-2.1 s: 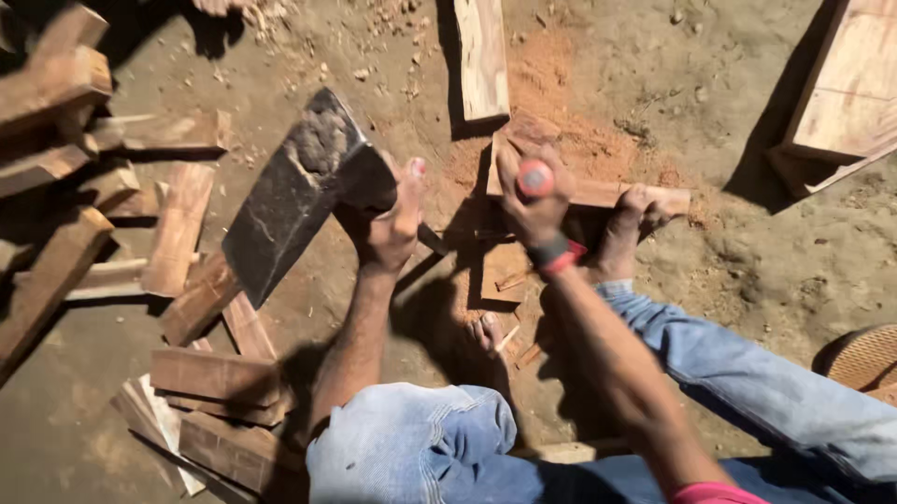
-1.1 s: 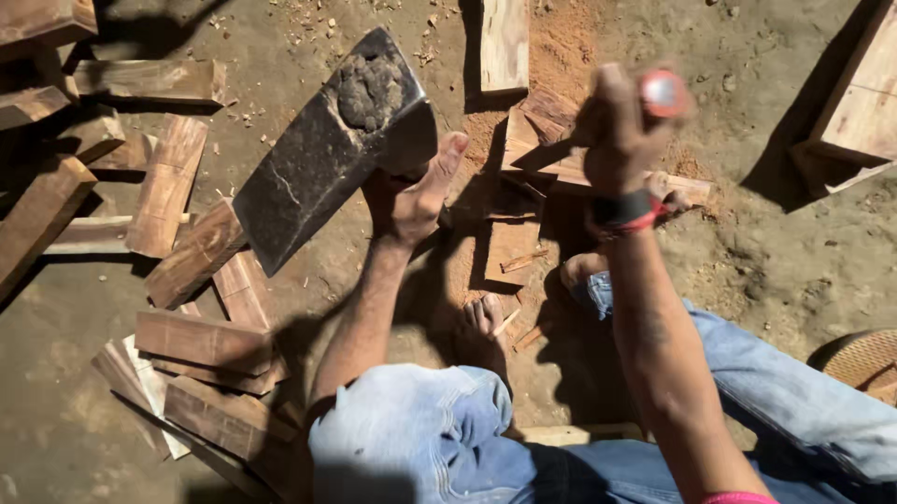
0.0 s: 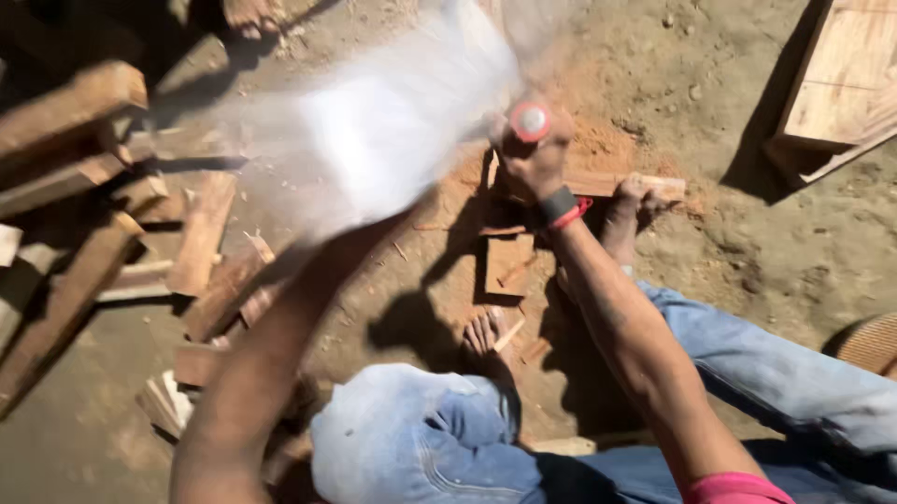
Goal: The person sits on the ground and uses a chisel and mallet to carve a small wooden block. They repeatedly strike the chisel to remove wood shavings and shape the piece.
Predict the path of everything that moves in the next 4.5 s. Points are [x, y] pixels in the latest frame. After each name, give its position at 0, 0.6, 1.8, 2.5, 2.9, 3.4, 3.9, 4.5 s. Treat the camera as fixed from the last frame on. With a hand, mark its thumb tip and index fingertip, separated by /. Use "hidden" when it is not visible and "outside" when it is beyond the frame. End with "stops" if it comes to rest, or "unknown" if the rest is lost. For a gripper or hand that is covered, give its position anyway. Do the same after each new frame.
heavy steel adze used as a mallet: [378, 126] [304, 210] [307, 224] [439, 129] [336, 71] [328, 64] [339, 175] [345, 180]
chisel with a red handle: [528, 122] [585, 104] [565, 104] [553, 117] [547, 125] [547, 144] [521, 228] [603, 129]
left hand: [398, 142]/[390, 135] [411, 182]/[395, 196] [415, 192]/[398, 206] [423, 172]/[412, 151] [297, 51]/[263, 34] [407, 111]/[395, 108] [429, 169]/[422, 177] [444, 183]/[450, 161]
right hand: [505, 137]/[505, 125] [552, 75]/[570, 93] [521, 98]/[537, 97] [516, 143]/[533, 116] [516, 130]/[528, 139] [515, 149]/[526, 153] [552, 166]/[552, 174] [596, 94]/[606, 120]

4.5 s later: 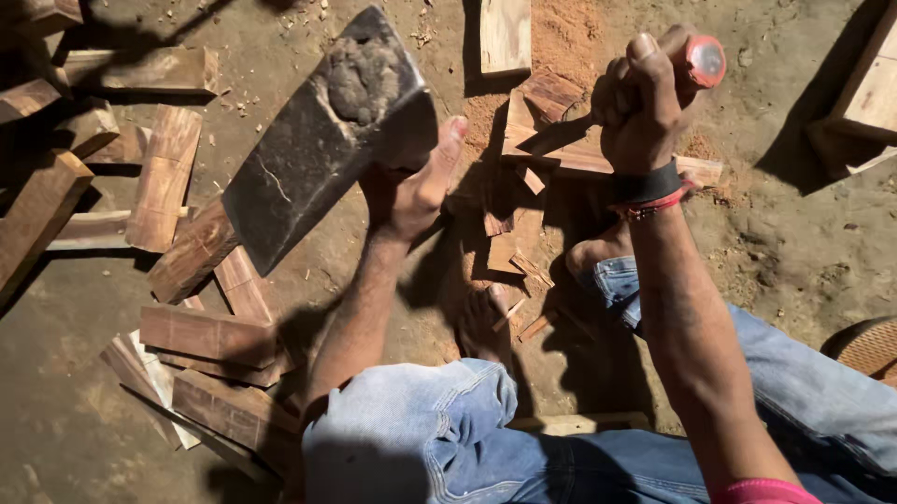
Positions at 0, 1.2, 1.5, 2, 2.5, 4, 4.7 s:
heavy steel adze used as a mallet: [334, 133] [335, 27] outside outside [328, 125] [324, 54] [364, 158]
chisel with a red handle: [645, 91] [555, 74] [548, 86] [554, 89] [615, 120] [566, 111] hidden
right hand: [644, 46]/[649, 80] [515, 88]/[523, 91] [504, 92]/[524, 95] [512, 95]/[529, 94] [609, 111]/[587, 122] [534, 103]/[537, 108] [565, 147]/[554, 143]

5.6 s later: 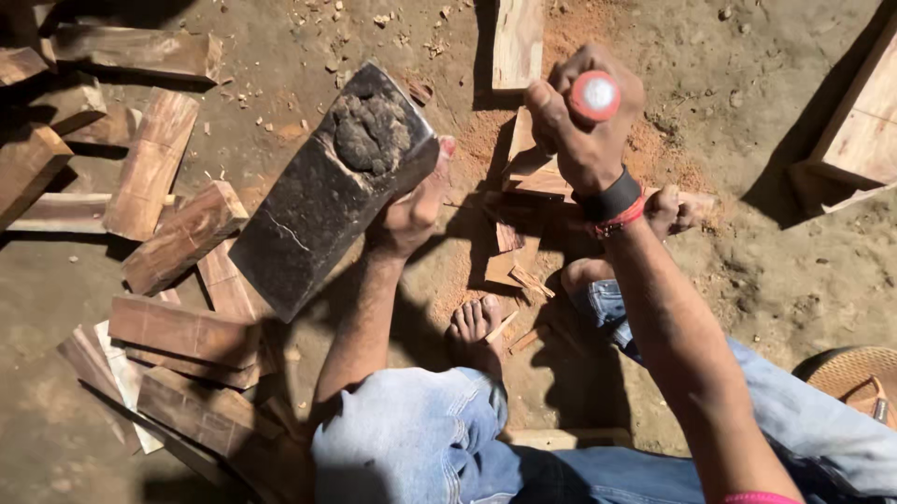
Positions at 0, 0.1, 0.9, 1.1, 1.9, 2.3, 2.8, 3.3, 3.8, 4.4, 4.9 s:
heavy steel adze used as a mallet: [336, 182] [339, 182] [209, 87] [176, 63] [375, 103] [310, 168] [333, 179] [317, 189] [338, 118] [361, 131] [352, 70]
chisel with a red handle: [591, 98] [592, 98] [548, 94] [545, 98] [497, 117] [560, 101] [638, 100] [632, 89] [569, 87] [565, 97] [603, 61]
left hand: [440, 158]/[443, 148] [443, 169]/[443, 168] [186, 104]/[155, 53] [369, 136]/[368, 98] [451, 159]/[445, 131] [434, 134]/[425, 136] [450, 149]/[439, 166] [432, 144]/[420, 166] [263, 76]/[224, 45] [327, 7]/outside [442, 168]/[451, 162]
right hand: [543, 87]/[565, 98] [549, 84]/[568, 94] [498, 99]/[523, 103] [504, 113]/[523, 107] [482, 126]/[485, 92] [530, 82]/[556, 80] [624, 62]/[632, 76] [593, 58]/[605, 68] [523, 87]/[541, 103] [521, 92]/[543, 107] [562, 41]/[580, 50]

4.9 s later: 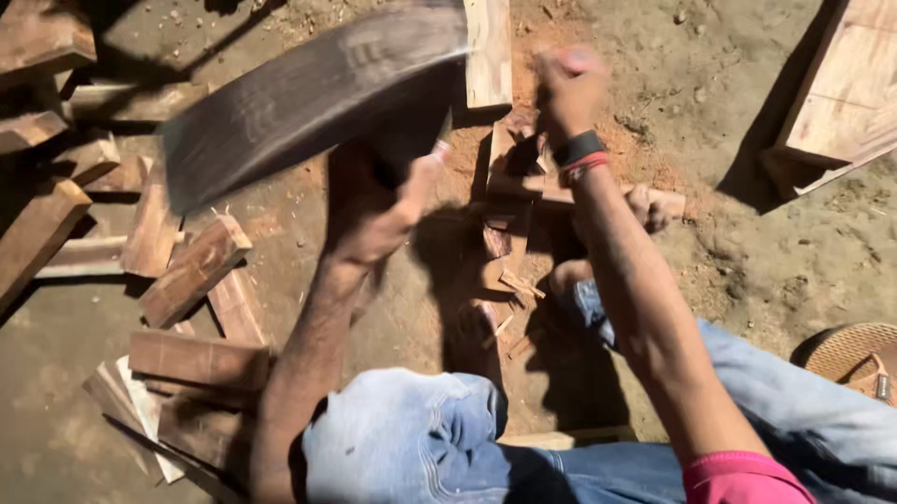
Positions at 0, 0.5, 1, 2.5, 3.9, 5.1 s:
heavy steel adze used as a mallet: [329, 98] [300, 181] [315, 199] [311, 193] [279, 217] hidden
chisel with a red handle: [569, 70] [534, 74] [536, 93] [611, 110] [545, 92] [537, 97]
left hand: [421, 180]/[430, 175] [400, 154]/[405, 149] [425, 173]/[426, 170] [433, 176]/[416, 166] [398, 170]/[378, 180] [451, 117]/[459, 52]
right hand: [529, 55]/[547, 62] [479, 72]/[518, 71] [484, 95]/[524, 101] [576, 87]/[593, 101] [501, 72]/[525, 88] [502, 110]/[525, 107]

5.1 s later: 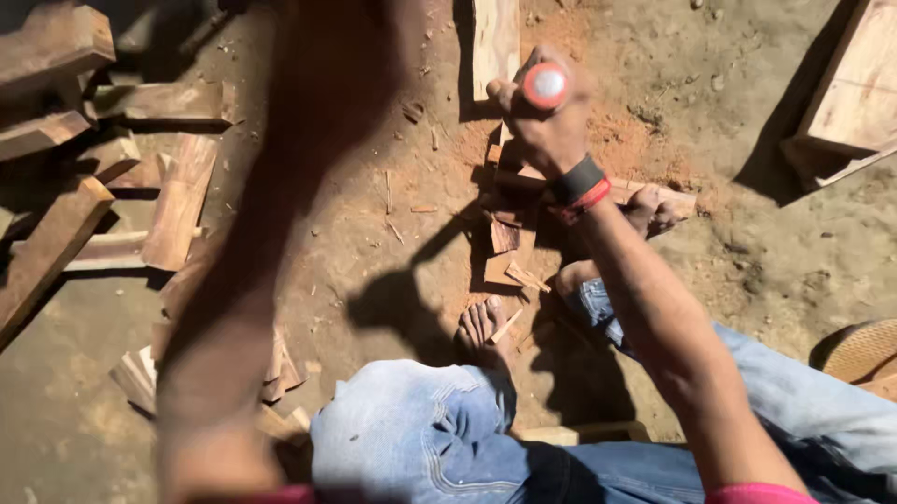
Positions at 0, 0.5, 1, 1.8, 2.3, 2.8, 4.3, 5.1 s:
heavy steel adze used as a mallet: hidden [321, 118] [349, 152] [361, 79] [302, 216] [323, 210] [455, 113] [325, 176]
chisel with a red handle: [545, 87] [545, 88] [541, 106] [537, 97] [512, 75] [502, 85] hidden [530, 77]
left hand: [452, 109]/[460, 41] [338, 56]/outside [371, 70]/outside [444, 149]/[453, 125] [414, 179]/[407, 196] [434, 190]/[442, 172] [452, 202]/[460, 169] [441, 163]/[436, 183]
right hand: [510, 101]/[533, 98] [503, 88]/[532, 94] [499, 109]/[531, 108] [504, 88]/[526, 101] [458, 81]/[500, 78] [450, 87]/[496, 92] [533, 108]/[516, 110] [470, 86]/[515, 89]

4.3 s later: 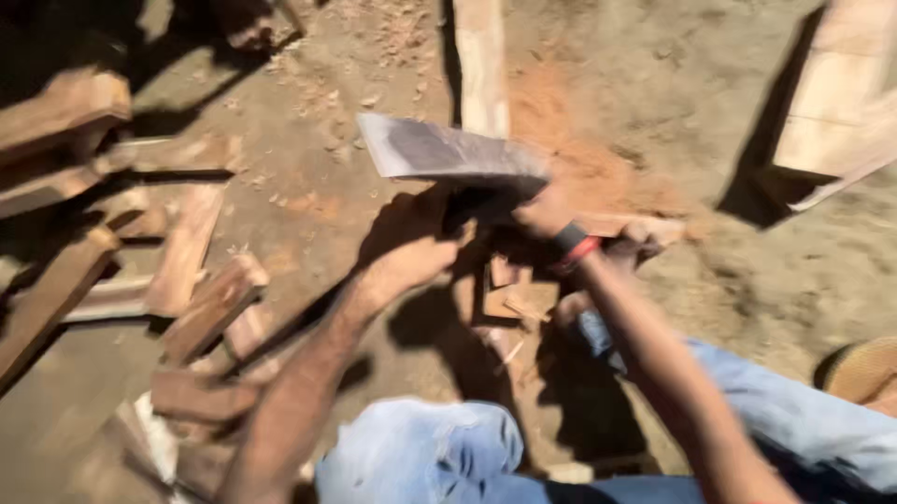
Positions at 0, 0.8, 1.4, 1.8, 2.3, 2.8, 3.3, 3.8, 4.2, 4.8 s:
heavy steel adze used as a mallet: [455, 161] [338, 222] [330, 228] [332, 227] [324, 200] [420, 128] [445, 193] [273, 264] [289, 285] [304, 296]
chisel with a red handle: hidden [523, 129] [526, 130] [518, 140] [543, 150] [540, 167] [550, 177] [615, 114] stops
small notched wooden block: [600, 225] [600, 225] [600, 225] [600, 225] [600, 225] [600, 225] [600, 225] [600, 225] [556, 177] [566, 211]
left hand: [456, 242]/[461, 211] [444, 206]/[441, 224] [438, 210]/[435, 227] [438, 210]/[440, 215] [441, 194]/[439, 193] [472, 210]/[471, 197] [481, 231]/[478, 206] [401, 211]/[387, 195] [401, 221]/[385, 210] [392, 231]/[372, 227]
right hand: [525, 153]/[510, 156] [469, 138]/[509, 139] [476, 137]/[519, 143] [468, 148]/[513, 150] [493, 156]/[527, 159] [520, 183]/[534, 170] [519, 172]/[529, 153] [592, 156]/[590, 162] [555, 176]/[557, 165] [562, 224]/[568, 179]

